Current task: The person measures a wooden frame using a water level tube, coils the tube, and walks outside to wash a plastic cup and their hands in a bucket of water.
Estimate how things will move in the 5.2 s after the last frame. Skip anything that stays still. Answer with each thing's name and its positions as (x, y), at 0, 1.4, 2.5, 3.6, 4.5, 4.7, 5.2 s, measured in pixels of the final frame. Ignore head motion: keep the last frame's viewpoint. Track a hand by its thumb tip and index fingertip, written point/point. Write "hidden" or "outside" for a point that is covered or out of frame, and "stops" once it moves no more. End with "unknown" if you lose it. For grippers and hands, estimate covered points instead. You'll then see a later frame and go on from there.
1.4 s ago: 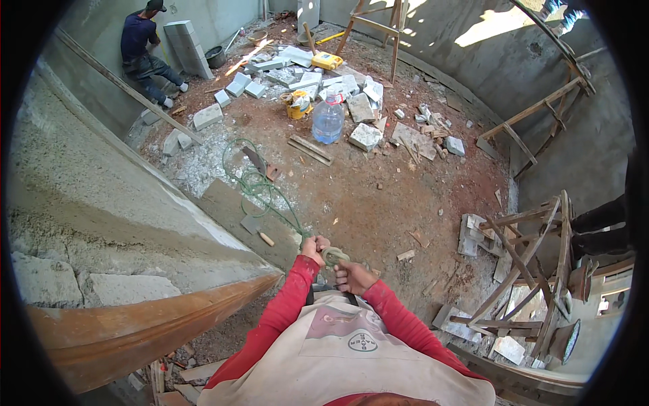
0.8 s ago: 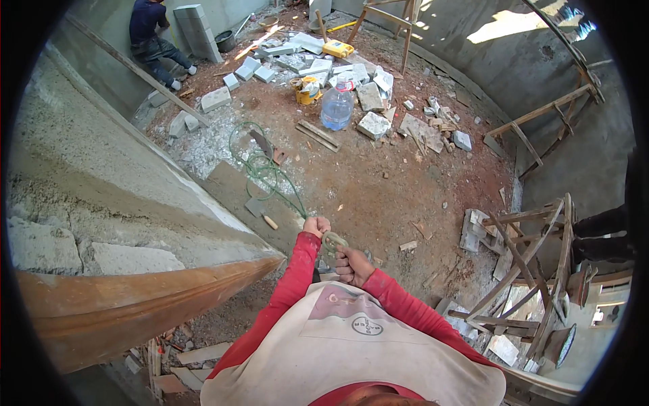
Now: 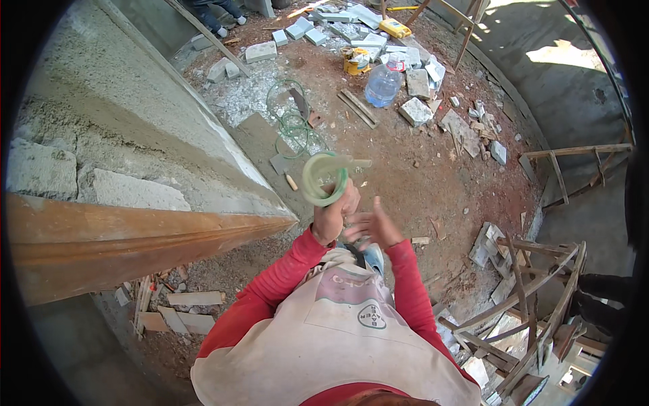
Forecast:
green translucent water level tube: (322, 178) (316, 213) (182, 336) (129, 201) (197, 195) (206, 199) (220, 200)
left hand: (349, 184)/(347, 203) (302, 268)/(298, 252) (162, 405)/(164, 395) (73, 203)/(81, 200) (142, 149)/(142, 149) (150, 163)/(140, 160) (200, 267)/(199, 264)
right hand: (389, 188)/(352, 213) (324, 145)/(318, 144) (237, 272)/(238, 273) (205, 209)/(208, 210) (250, 306)/(257, 309) (245, 310)/(254, 315) (224, 281)/(242, 287)

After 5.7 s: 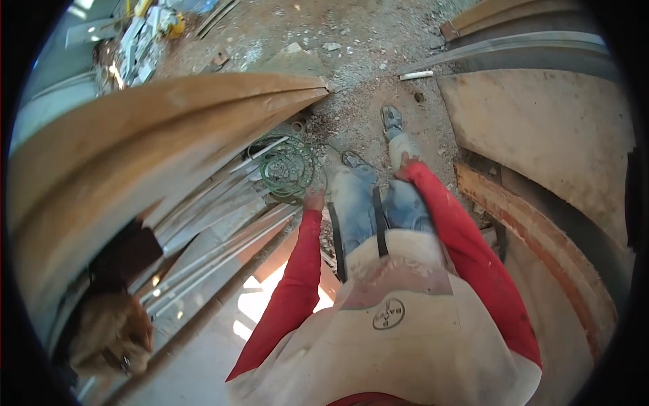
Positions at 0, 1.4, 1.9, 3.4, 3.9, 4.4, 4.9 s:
clear plastic cup with dark residue: (298, 127) (361, 153) (347, 68) outside outside hidden hidden
left hand: (321, 185)/(310, 184) (364, 160)/(358, 158) (359, 71)/(349, 73) outside outside unknown
right hand: (392, 173)/(408, 149) (408, 181)/(413, 167) (440, 140)/(439, 141) outside (438, 20)/(434, 29) outside outside

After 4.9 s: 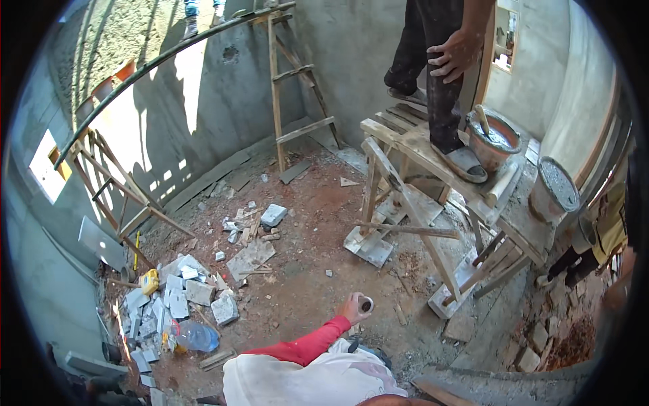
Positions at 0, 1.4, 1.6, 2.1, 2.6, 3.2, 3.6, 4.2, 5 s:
clear plastic cup with dark residue: (364, 304) (382, 332) (398, 331) (430, 334) (476, 315) (512, 300) (535, 285) (578, 290) (611, 266)
left hand: (370, 311)/(362, 292) (388, 341)/(382, 321) (401, 342)/(402, 322) (431, 346)/(437, 325) (474, 327)/(482, 308) (511, 311)/(518, 293) (537, 296)/(536, 280) (578, 298)/(580, 286) (611, 272)/(611, 262)
right hand: (400, 364)/(397, 368) (431, 373)/(425, 377) (401, 401)/(395, 403) (398, 393)/(395, 391) (453, 354)/(447, 357) (475, 361)/(470, 366) (496, 363)/(491, 366) (538, 364)/(534, 362) (581, 341)/(579, 340)

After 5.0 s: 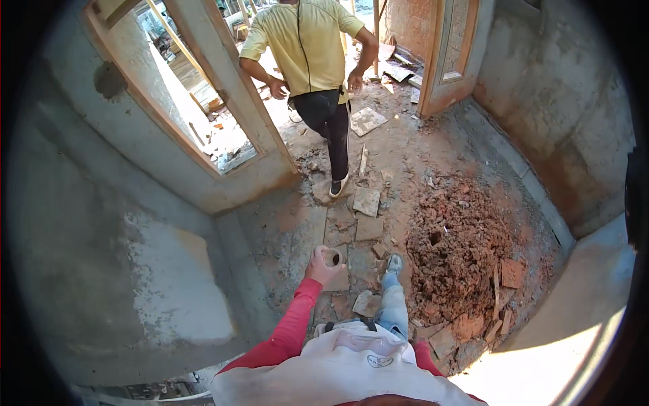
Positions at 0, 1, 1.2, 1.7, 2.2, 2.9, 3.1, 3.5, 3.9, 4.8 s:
clear plastic cup with dark residue: (331, 259) (321, 127) (316, 100) (293, 77) (262, 75) (253, 52) (249, 52) (245, 52) (241, 43) (224, 43)
left hand: (343, 264)/(325, 246) (331, 125)/(315, 125) (323, 99)/(311, 98) (299, 74)/(288, 78) (269, 72)/(260, 76) (258, 50)/(251, 52) (253, 50)/(247, 51) (249, 50)/(244, 52) (244, 42)/(240, 43) (227, 41)/(223, 43)
right hand: (416, 328)/(412, 330) (403, 148)/(405, 153) (394, 143)/(396, 148) (361, 92)/(363, 92) (323, 84)/(327, 84) (287, 71)/(291, 73) (288, 62)/(291, 63) (281, 56)/(282, 57) (259, 49)/(261, 50) (249, 39)/(250, 39)

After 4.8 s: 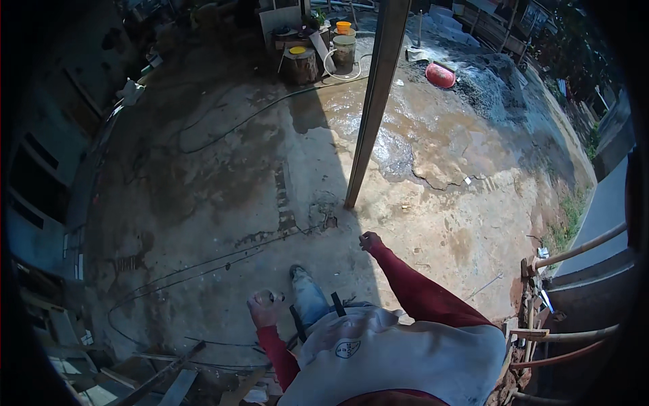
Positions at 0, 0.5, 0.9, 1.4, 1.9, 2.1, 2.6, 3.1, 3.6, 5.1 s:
clear plastic cup with dark residue: (266, 300) (246, 164) (272, 101) (309, 63) (343, 38) (350, 33) (338, 27) (349, 26) (353, 28) (364, 25)
clear plastic cup: hidden hidden hidden (321, 73) (350, 53) (366, 54) (383, 35) (367, 30) (351, 37) (354, 6)
left hand: (280, 297)/(257, 291) (255, 167)/(243, 155) (282, 103)/(273, 95) (316, 65)/(309, 60) (346, 39)/(346, 36) (353, 35)/(351, 31) (343, 28)/(337, 26) (354, 26)/(347, 26) (356, 28)/(348, 29) (366, 24)/(360, 26)
right hand: (358, 234)/(360, 236) (347, 223)/(348, 229) (340, 190)/(343, 195) (318, 76)/(323, 72) (342, 53)/(350, 52) (360, 53)/(369, 54) (378, 35)/(387, 34) (365, 30)/(369, 28) (352, 36)/(348, 35) (353, 4)/(351, 6)

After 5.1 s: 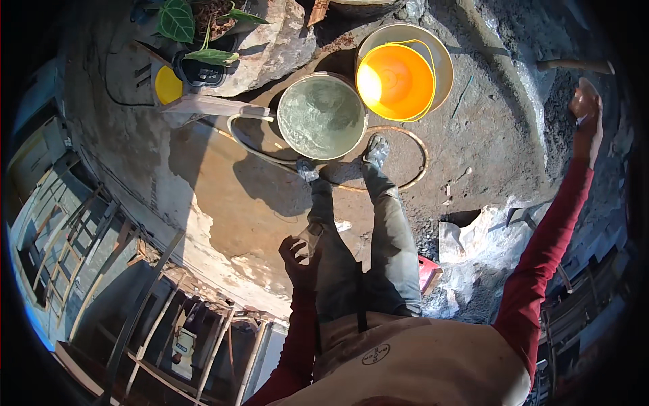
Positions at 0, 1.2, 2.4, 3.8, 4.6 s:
clear plastic cup with dark residue: (307, 244) (317, 243) (302, 250) (405, 217) (406, 229)
clear plastic cup: (585, 99) (526, 113) (337, 125) hidden hidden
left hand: (321, 247)/(292, 235) (330, 250)/(306, 238) (315, 254)/(289, 246) (417, 228)/(389, 209) (420, 233)/(388, 222)
right hand: (594, 99)/(589, 84) (530, 103)/(522, 110) (330, 121)/(338, 127) unknown

